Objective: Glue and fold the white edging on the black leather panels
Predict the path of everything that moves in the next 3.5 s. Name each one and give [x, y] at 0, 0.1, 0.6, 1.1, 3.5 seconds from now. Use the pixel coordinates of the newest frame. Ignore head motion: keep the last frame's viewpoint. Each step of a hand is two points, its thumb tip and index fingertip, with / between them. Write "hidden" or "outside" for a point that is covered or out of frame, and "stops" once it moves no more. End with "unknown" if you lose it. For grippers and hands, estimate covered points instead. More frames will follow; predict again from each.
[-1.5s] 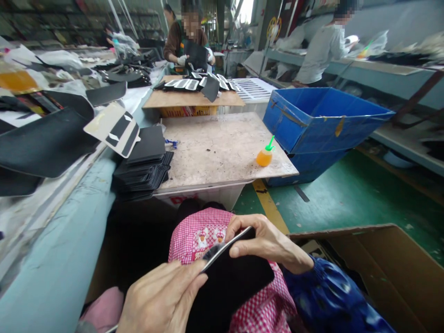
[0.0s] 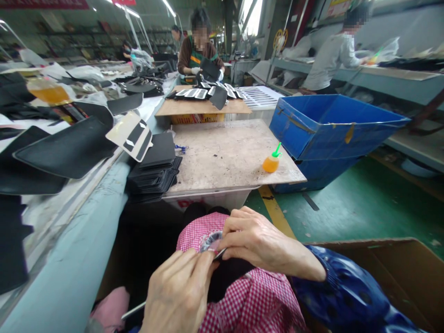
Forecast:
black leather panel with white edging: [222, 277] [222, 278] [213, 284] [199, 279] [164, 213]
left hand: [209, 259]/[213, 262] [210, 259]/[214, 262] [202, 261]/[200, 263] [180, 254]/[179, 258] unknown
right hand: [218, 257]/[216, 253] [219, 254]/[219, 256] [219, 250]/[221, 250] [215, 246]/[218, 248] [184, 182]/[191, 195]

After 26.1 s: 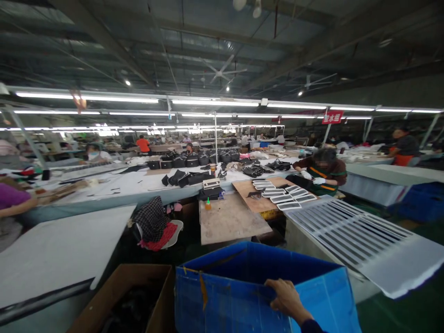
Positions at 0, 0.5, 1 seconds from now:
large blue plastic bin: [264, 287] [248, 277] [234, 267]

